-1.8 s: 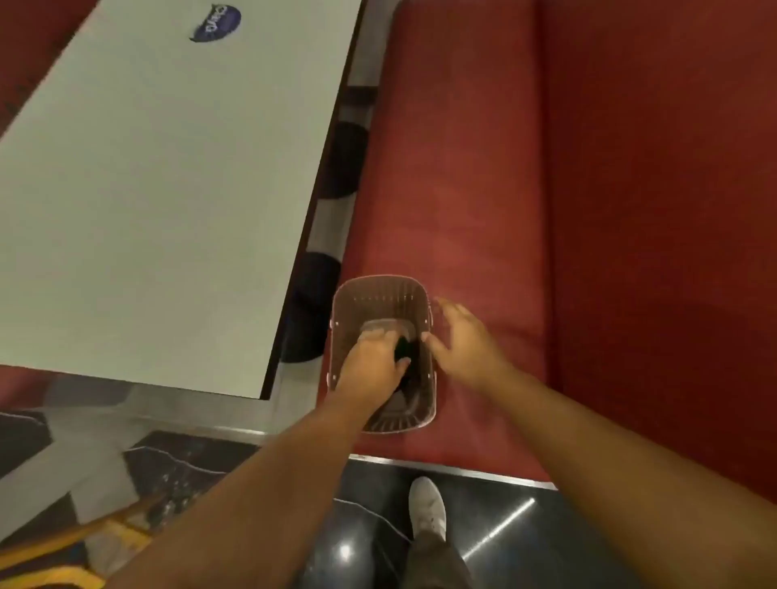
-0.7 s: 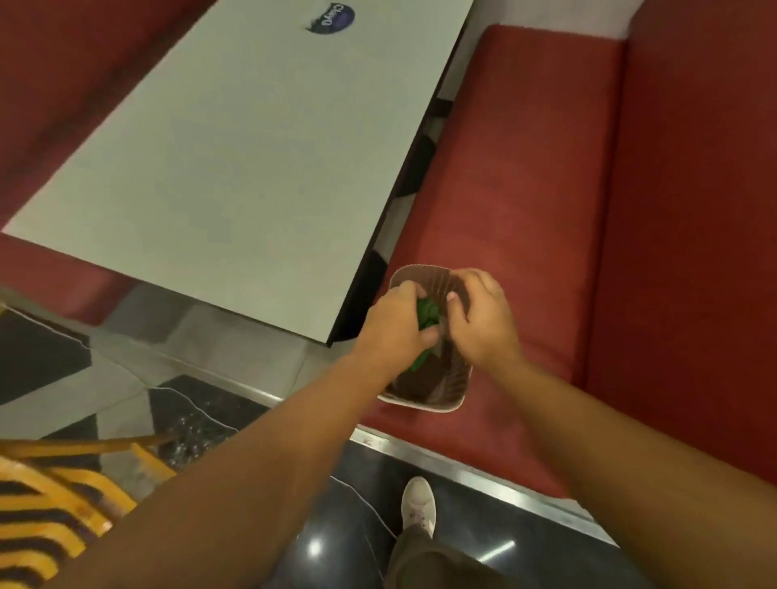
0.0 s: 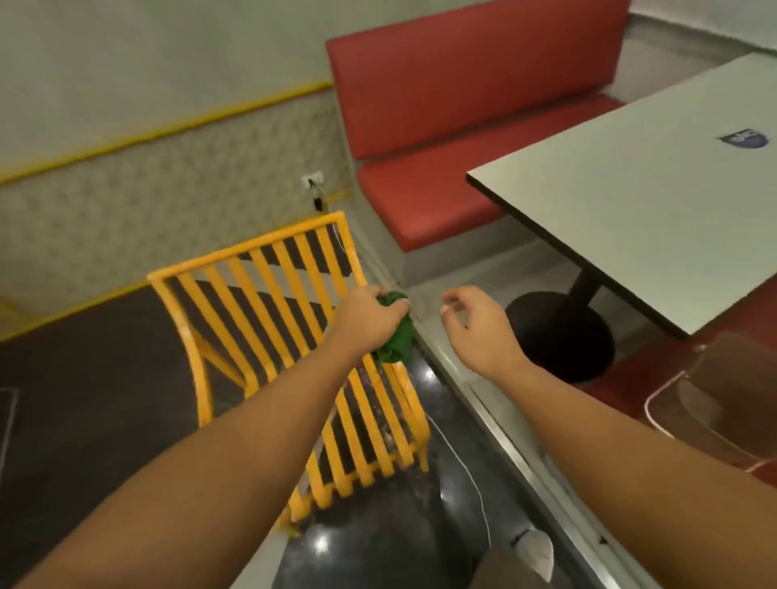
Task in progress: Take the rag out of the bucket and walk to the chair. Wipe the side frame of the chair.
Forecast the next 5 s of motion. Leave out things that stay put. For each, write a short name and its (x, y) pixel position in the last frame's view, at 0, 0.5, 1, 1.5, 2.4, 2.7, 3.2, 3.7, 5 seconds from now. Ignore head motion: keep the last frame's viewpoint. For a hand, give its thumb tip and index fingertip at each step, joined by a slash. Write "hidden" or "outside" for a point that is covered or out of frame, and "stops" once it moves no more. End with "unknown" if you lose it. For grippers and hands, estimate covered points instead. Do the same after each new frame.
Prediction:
green rag: (393, 328) (188, 383) (164, 413) (156, 428) (210, 502) (209, 473) (205, 486) (203, 477) (203, 440)
left hand: (409, 297)/(395, 312) (202, 351)/(205, 363) (170, 406)/(166, 397) (159, 430)/(166, 414) (196, 505)/(209, 495) (203, 475)/(212, 463) (200, 484)/(213, 476) (195, 474)/(208, 465) (197, 437)/(208, 430)
right hand: (448, 312)/(446, 303) (242, 350)/(241, 345) (198, 378)/(200, 376) (192, 441)/(204, 430) (196, 523)/(223, 506) (207, 505)/(212, 512) (200, 495)/(212, 505) (205, 493)/(209, 505) (211, 472)/(215, 485)

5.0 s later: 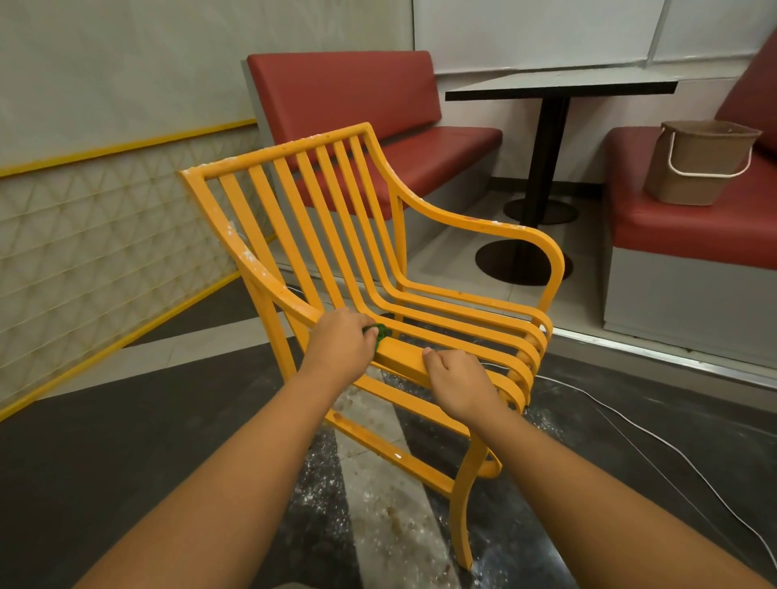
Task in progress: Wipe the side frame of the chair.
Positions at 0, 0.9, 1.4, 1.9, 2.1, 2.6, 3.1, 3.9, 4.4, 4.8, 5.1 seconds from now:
green rag: (378, 332) (385, 344) (391, 346) (371, 340) (379, 344) (350, 331) (346, 325) (349, 325) (350, 326) (350, 324) (359, 333)
left hand: (374, 319)/(374, 319) (388, 330)/(388, 328) (389, 340)/(391, 335) (368, 328)/(371, 322) (374, 333)/(376, 329) (347, 320)/(348, 316) (342, 309)/(342, 309) (347, 309)/(346, 309) (348, 312)/(346, 310) (345, 310)/(343, 309) (356, 319)/(355, 316)
right hand: (428, 344)/(428, 383) (426, 343)/(426, 384) (426, 343)/(426, 383) (423, 342)/(427, 383) (416, 340)/(423, 379) (391, 336)/(406, 373) (395, 336)/(407, 373) stops

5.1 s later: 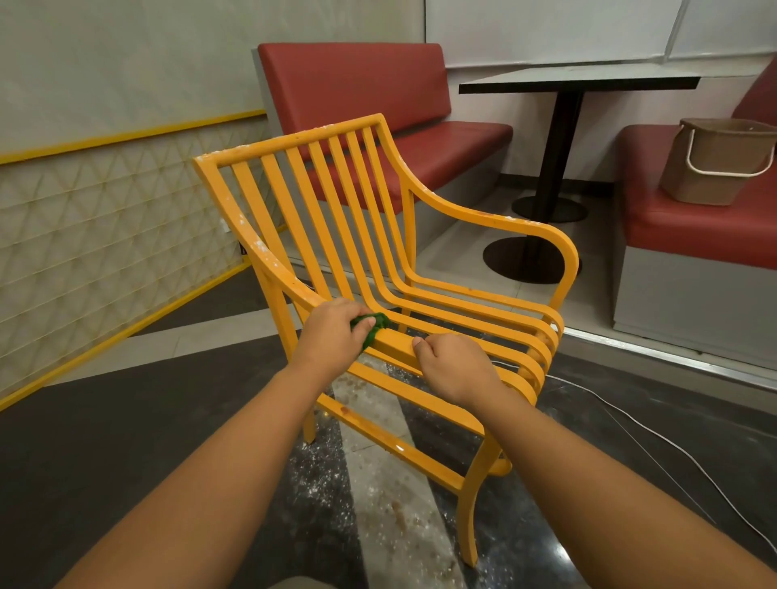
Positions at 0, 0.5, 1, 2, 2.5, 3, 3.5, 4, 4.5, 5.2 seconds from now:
green rag: (373, 327) (389, 333) (401, 373) (456, 470) (442, 461) (404, 439) (439, 465) (427, 462) (419, 459) (389, 458)
left hand: (370, 312)/(369, 309) (388, 320)/(387, 315) (400, 374)/(395, 362) (449, 474)/(450, 464) (441, 454)/(437, 448) (400, 436)/(397, 428) (433, 457)/(434, 448) (420, 460)/(424, 452) (413, 456)/(414, 446) (388, 461)/(384, 459)
right hand: (414, 332)/(424, 368) (456, 348)/(459, 390) (454, 369)/(467, 388) stops

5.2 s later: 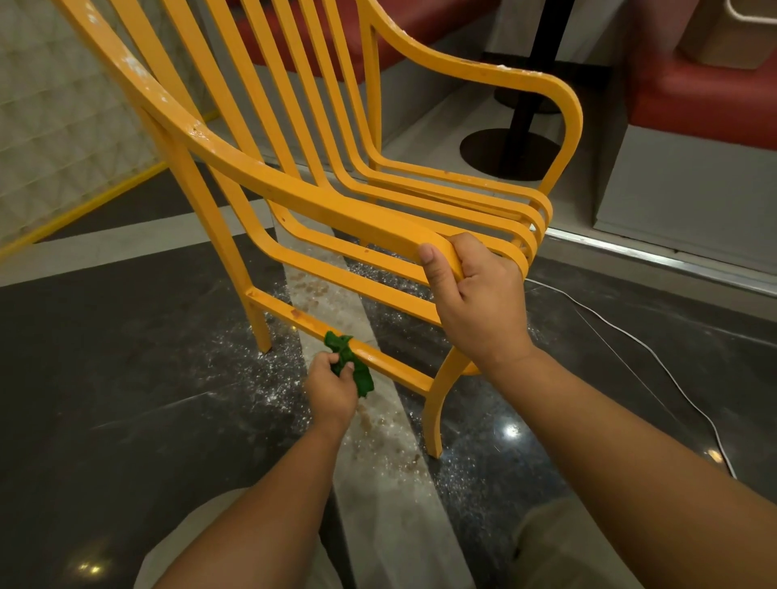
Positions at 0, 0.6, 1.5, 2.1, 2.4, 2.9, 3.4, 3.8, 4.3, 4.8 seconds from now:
green rag: (348, 362) (371, 347) (357, 345) (324, 327) (329, 333) (315, 321) (308, 315) (307, 318) (288, 308) (309, 313)
left hand: (348, 365)/(343, 363) (363, 349)/(367, 337) (342, 349)/(356, 335) (308, 341)/(323, 320) (311, 349)/(326, 327) (302, 333)/(310, 313) (299, 324)/(303, 314) (296, 329)/(301, 315) (280, 308)/(283, 303) (302, 317)/(308, 315)
right hand: (431, 241)/(443, 268) (431, 241)/(443, 269) (408, 222)/(414, 249) (337, 214)/(365, 231) (337, 213)/(364, 234) (338, 214)/(360, 229) stops

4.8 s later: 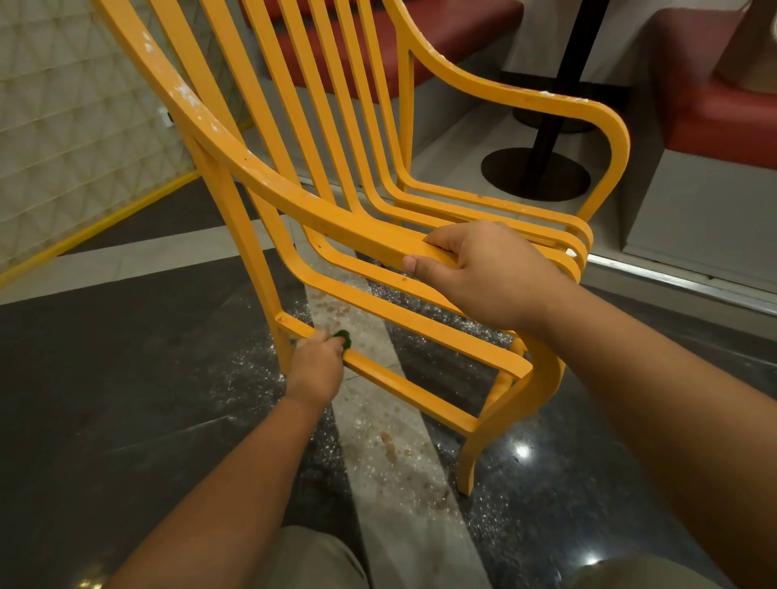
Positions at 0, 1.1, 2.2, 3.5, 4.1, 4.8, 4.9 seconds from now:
green rag: (341, 341) (352, 351) (359, 349) (296, 319) (304, 326) (290, 301) (283, 307)
left hand: (335, 346)/(340, 343) (349, 351)/(347, 338) (358, 352)/(355, 340) (282, 325)/(285, 312) (291, 332)/(295, 320) (277, 324)/(289, 296) (280, 324)/(291, 297)

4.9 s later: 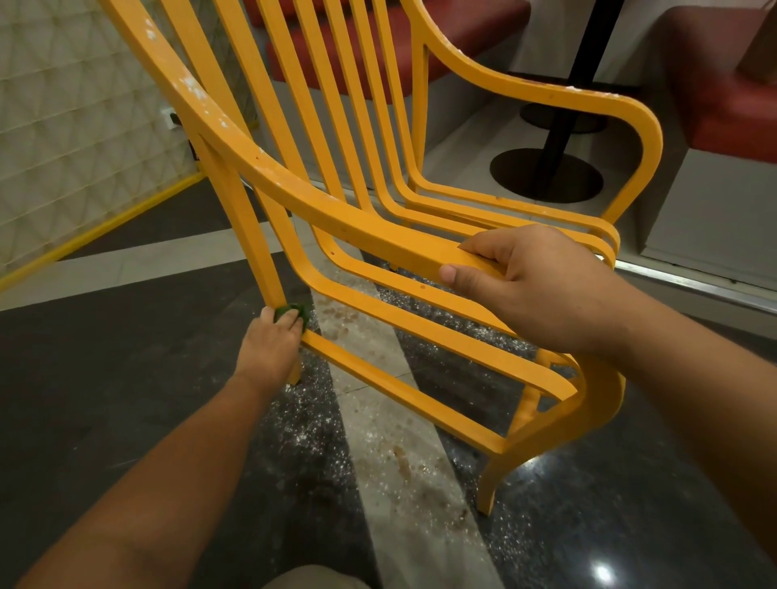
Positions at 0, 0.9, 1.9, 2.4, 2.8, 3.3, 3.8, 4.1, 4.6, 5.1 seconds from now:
green rag: (293, 316) (311, 348) (358, 364) (467, 418) (492, 430) (468, 417) (330, 299) (408, 238) (355, 228) (337, 217)
left hand: (289, 335)/(301, 305) (311, 356)/(298, 340) (357, 367)/(350, 352) (465, 430)/(465, 407) (488, 437)/(487, 416) (462, 428)/(463, 408) (319, 288)/(308, 269) (407, 242)/(401, 211) (354, 261)/(349, 226) (325, 236)/(329, 199)
right hand: (441, 261)/(455, 284) (441, 263)/(458, 287) (439, 263)/(457, 286) (447, 260)/(462, 287) (451, 261)/(465, 290) (448, 260)/(452, 264) (459, 240)/(471, 274) (466, 231)/(487, 295) (463, 235)/(483, 298) (461, 239)/(482, 300)

